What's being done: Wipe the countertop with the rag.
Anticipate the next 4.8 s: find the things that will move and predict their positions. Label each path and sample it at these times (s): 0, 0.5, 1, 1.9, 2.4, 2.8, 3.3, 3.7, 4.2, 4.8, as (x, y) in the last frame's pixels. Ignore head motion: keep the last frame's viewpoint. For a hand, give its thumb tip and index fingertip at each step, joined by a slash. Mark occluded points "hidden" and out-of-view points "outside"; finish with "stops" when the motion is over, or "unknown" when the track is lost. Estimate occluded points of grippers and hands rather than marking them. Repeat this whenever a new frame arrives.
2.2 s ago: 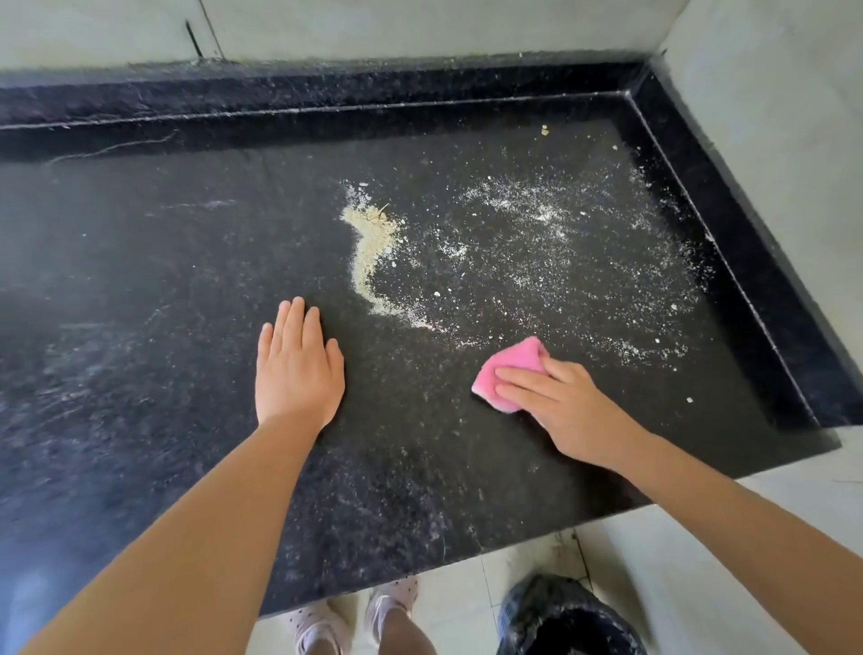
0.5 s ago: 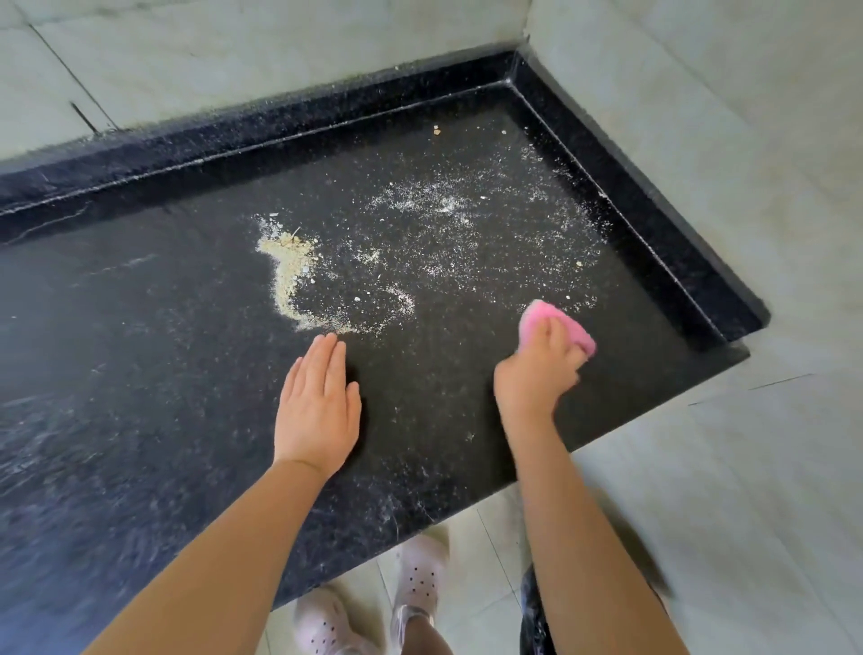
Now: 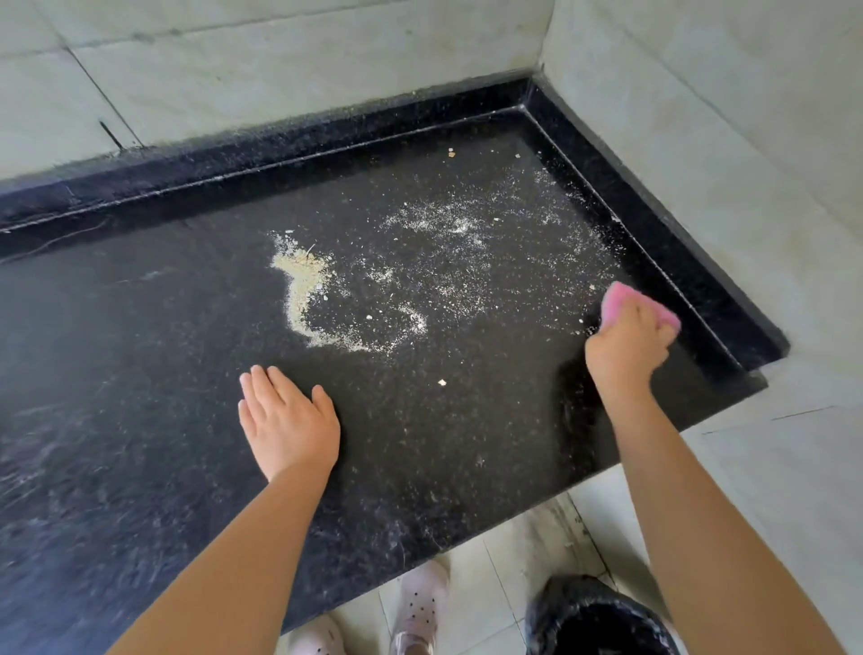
pink rag: (636, 311) (448, 318) (450, 345) (509, 284) (592, 276) (635, 268) (623, 232) (568, 238) (595, 219) (586, 204)
left hand: (311, 388)/(261, 366) (312, 388)/(261, 368) (312, 393)/(266, 372) (241, 340)/(222, 311) (328, 345)/(320, 323) (451, 368)/(453, 368) (447, 371)/(441, 353) (447, 358)/(439, 352) (455, 350)/(441, 350) (457, 349)/(441, 355)
right hand: (611, 337)/(615, 311) (442, 335)/(431, 308) (420, 381)/(441, 322) (485, 313)/(495, 277) (589, 310)/(565, 292) (617, 299)/(615, 273) (626, 254)/(611, 247) (576, 265)/(553, 256) (591, 223)/(581, 209) (599, 225)/(583, 224)

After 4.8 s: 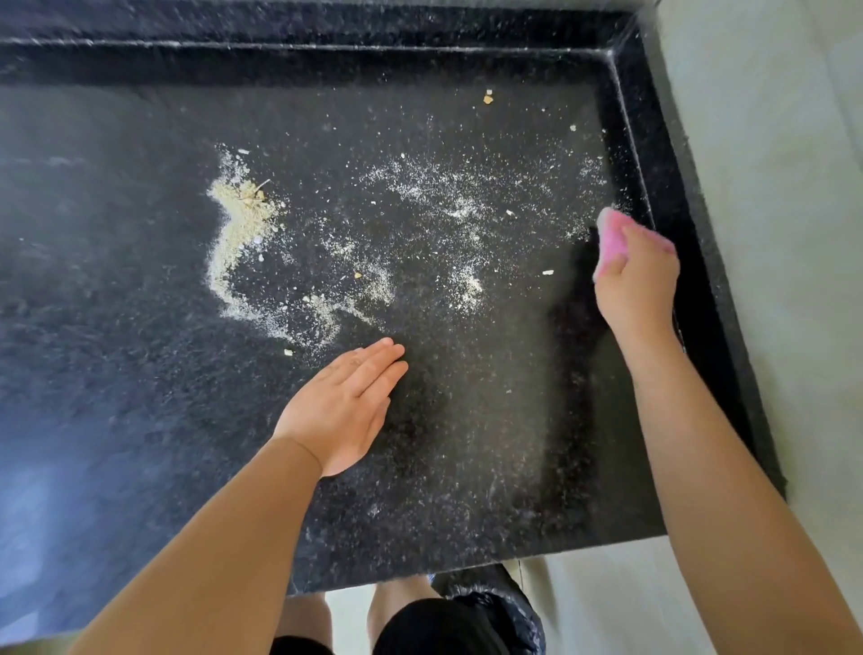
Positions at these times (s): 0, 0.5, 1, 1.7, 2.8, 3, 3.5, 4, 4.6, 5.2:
pink rag: (626, 240) (510, 270) (562, 219) (502, 236) (597, 84) (550, 88) (564, 139) (591, 178) (537, 247) (487, 257)
left hand: (394, 378)/(387, 361) (394, 377)/(387, 363) (394, 377)/(388, 360) (395, 375)/(390, 364) (393, 376)/(390, 364) (393, 373)/(394, 352) (393, 375)/(389, 374) (392, 386)/(412, 351) (195, 248)/(181, 225) (144, 248)/(135, 207)
right hand: (631, 274)/(611, 265) (509, 248)/(483, 252) (569, 255)/(536, 239) (517, 244)/(496, 262) (592, 95)/(575, 100) (551, 126)/(522, 103) (557, 180)/(550, 170) (578, 204)/(552, 199) (517, 272)/(494, 257) (472, 297)/(454, 286)

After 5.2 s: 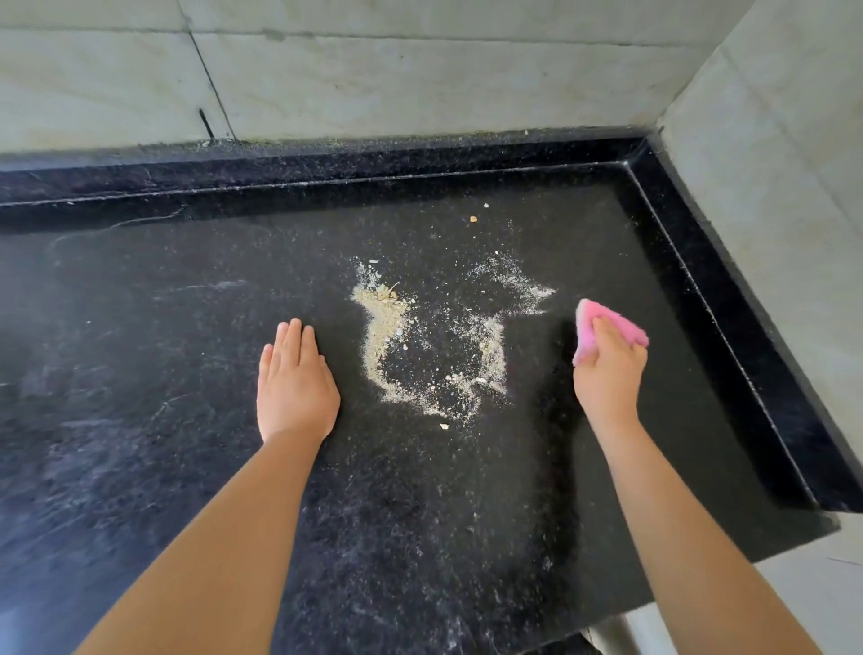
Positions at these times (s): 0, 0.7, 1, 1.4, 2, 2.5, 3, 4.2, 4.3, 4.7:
pink rag: (605, 328) (591, 271) (525, 284) (638, 216) (527, 238) (639, 210) (551, 182) (461, 214) (444, 191) (424, 243)
left hand: (312, 350)/(296, 316) (295, 340)/(295, 344) (316, 297)/(302, 270) (328, 285)/(313, 254) (327, 287)/(313, 257) (328, 285)/(315, 259) (330, 286)/(313, 259) (336, 285)/(323, 287) stops
right hand: (598, 361)/(575, 354) (587, 294)/(569, 295) (517, 303)/(508, 280) (637, 244)/(621, 236) (542, 250)/(523, 248) (633, 230)/(626, 227) (560, 196)/(542, 206) (477, 221)/(447, 214) (458, 200)/(433, 203) (439, 239)/(393, 243)

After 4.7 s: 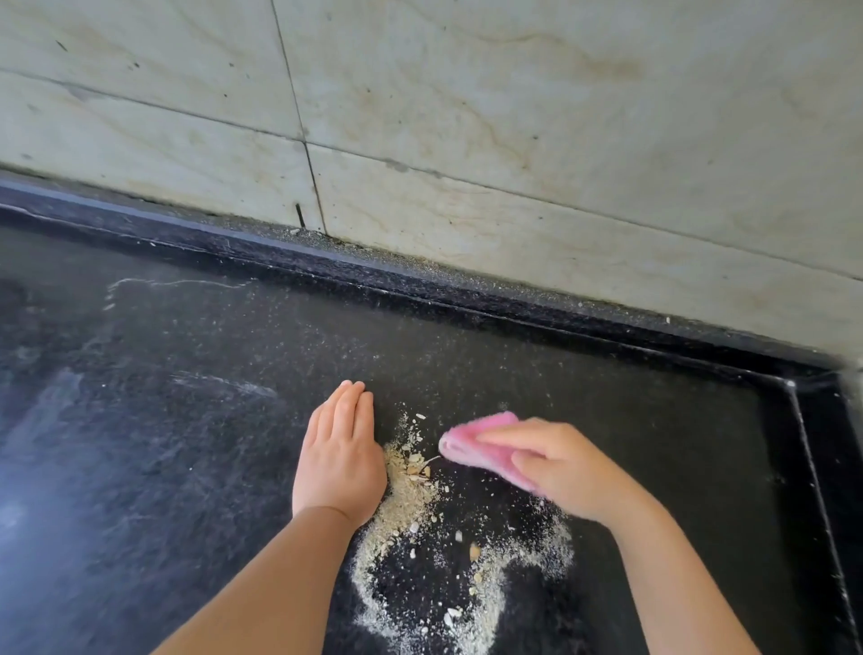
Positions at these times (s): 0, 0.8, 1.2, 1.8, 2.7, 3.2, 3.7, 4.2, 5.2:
pink rag: (485, 446) (438, 318) (403, 395) (397, 349) (403, 449) (371, 422) (399, 502) (453, 528) (432, 629)
pile of beige crumbs: (406, 497) (406, 497) (406, 497) (406, 497) (406, 512) (423, 518) (423, 518) (509, 587) (477, 589)
left hand: (365, 439)/(358, 417) (369, 421)/(368, 366) (235, 441)/(238, 404) (236, 436)/(245, 383) (236, 435)/(243, 384) (235, 440)/(244, 393) (235, 442)/(242, 395) (236, 442)/(244, 397) (232, 450)/(245, 408)
right hand: (507, 443)/(447, 434) (448, 330)/(418, 316) (386, 380)/(341, 371) (416, 351)/(371, 320) (415, 457)/(378, 451) (344, 455)/(350, 389) (362, 580)/(363, 495) (424, 581)/(421, 504) outside/(396, 621)

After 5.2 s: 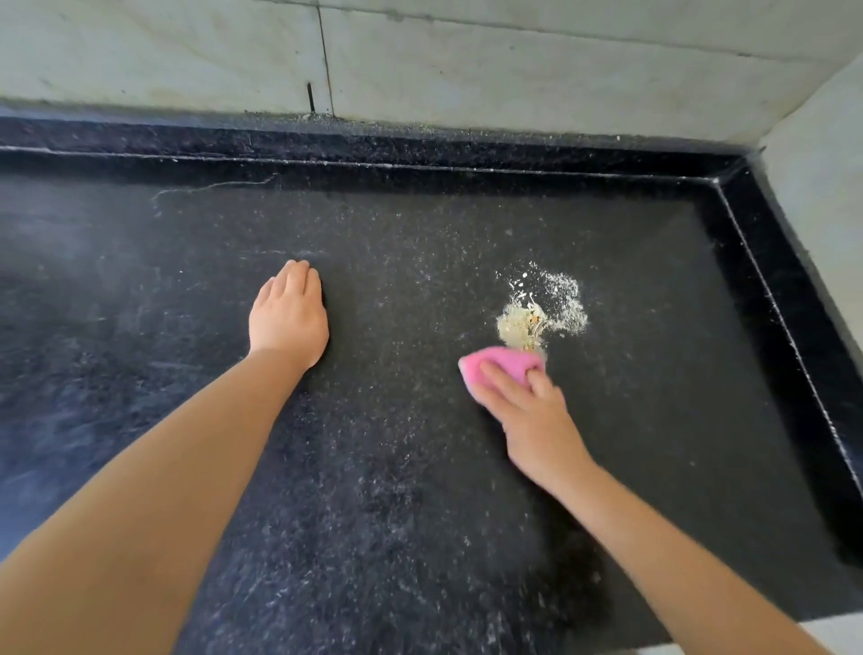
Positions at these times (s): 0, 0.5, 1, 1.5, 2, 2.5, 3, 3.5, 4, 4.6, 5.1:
pink rag: (500, 371) (509, 396) (366, 418) (503, 354) (519, 338) (500, 310) (473, 210) (528, 226) (515, 280) (574, 285) (616, 303)
left hand: (308, 295)/(306, 267) (272, 410)/(268, 381) (271, 408)/(267, 383) (268, 418)/(266, 388) (277, 404)/(266, 394) (335, 291)/(328, 272) (411, 268)/(400, 238) (405, 276)/(397, 252) (401, 286)/(393, 266) (399, 287)/(391, 266) (403, 281)/(393, 259)
right hand: (517, 412)/(472, 378) (539, 417)/(487, 405) (378, 478)/(335, 429) (502, 406)/(472, 353) (516, 378)/(493, 320) (492, 378)/(472, 312) (471, 227)/(444, 222) (546, 233)/(508, 232) (544, 312)/(501, 296) (577, 328)/(550, 289) (607, 338)/(595, 287)

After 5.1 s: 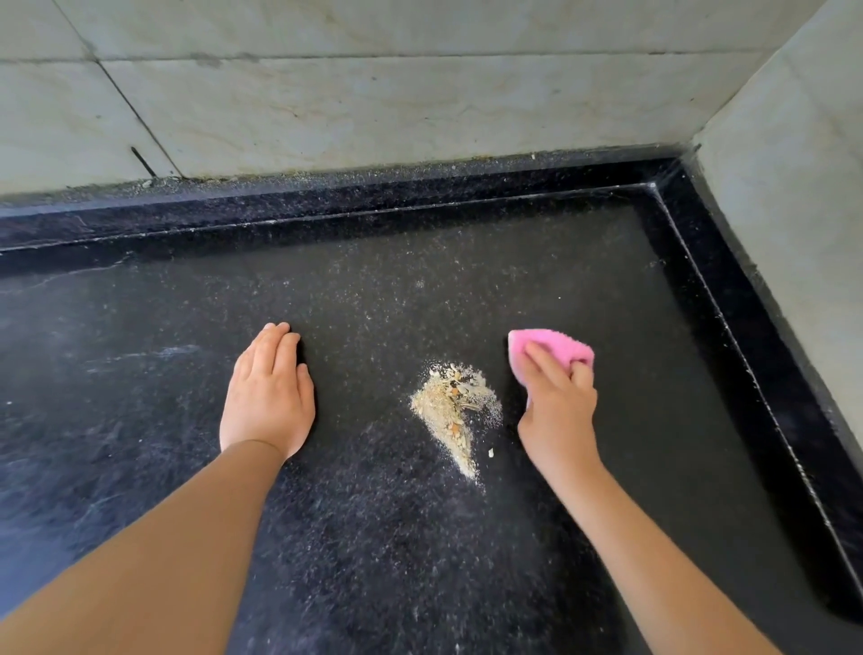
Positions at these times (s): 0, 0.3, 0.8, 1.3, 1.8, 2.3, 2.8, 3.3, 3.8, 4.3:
pink rag: (547, 355) (527, 336) (492, 242) (604, 253) (525, 290) (441, 238) (359, 238) (401, 297) (446, 302) (421, 388)
pile of beige crumbs: (449, 411) (449, 411) (449, 411) (449, 411) (449, 411) (449, 411) (449, 411) (449, 411) (449, 411) (436, 453)
left hand: (294, 366)/(284, 336) (295, 365)/(285, 334) (292, 372)/(285, 348) (294, 368)/(284, 346) (294, 367)/(285, 344) (295, 372)/(286, 351) (295, 363)/(289, 357) (295, 375)/(289, 356) (294, 360)/(285, 331) (299, 363)/(286, 326)
right hand: (542, 397)/(523, 338) (514, 381)/(498, 339) (497, 274)/(463, 245) (605, 281)/(581, 247) (529, 309)/(514, 311) (441, 272)/(414, 238) (380, 261)/(332, 239) (431, 301)/(388, 304) (464, 332)/(435, 331) (441, 414)/(399, 403)

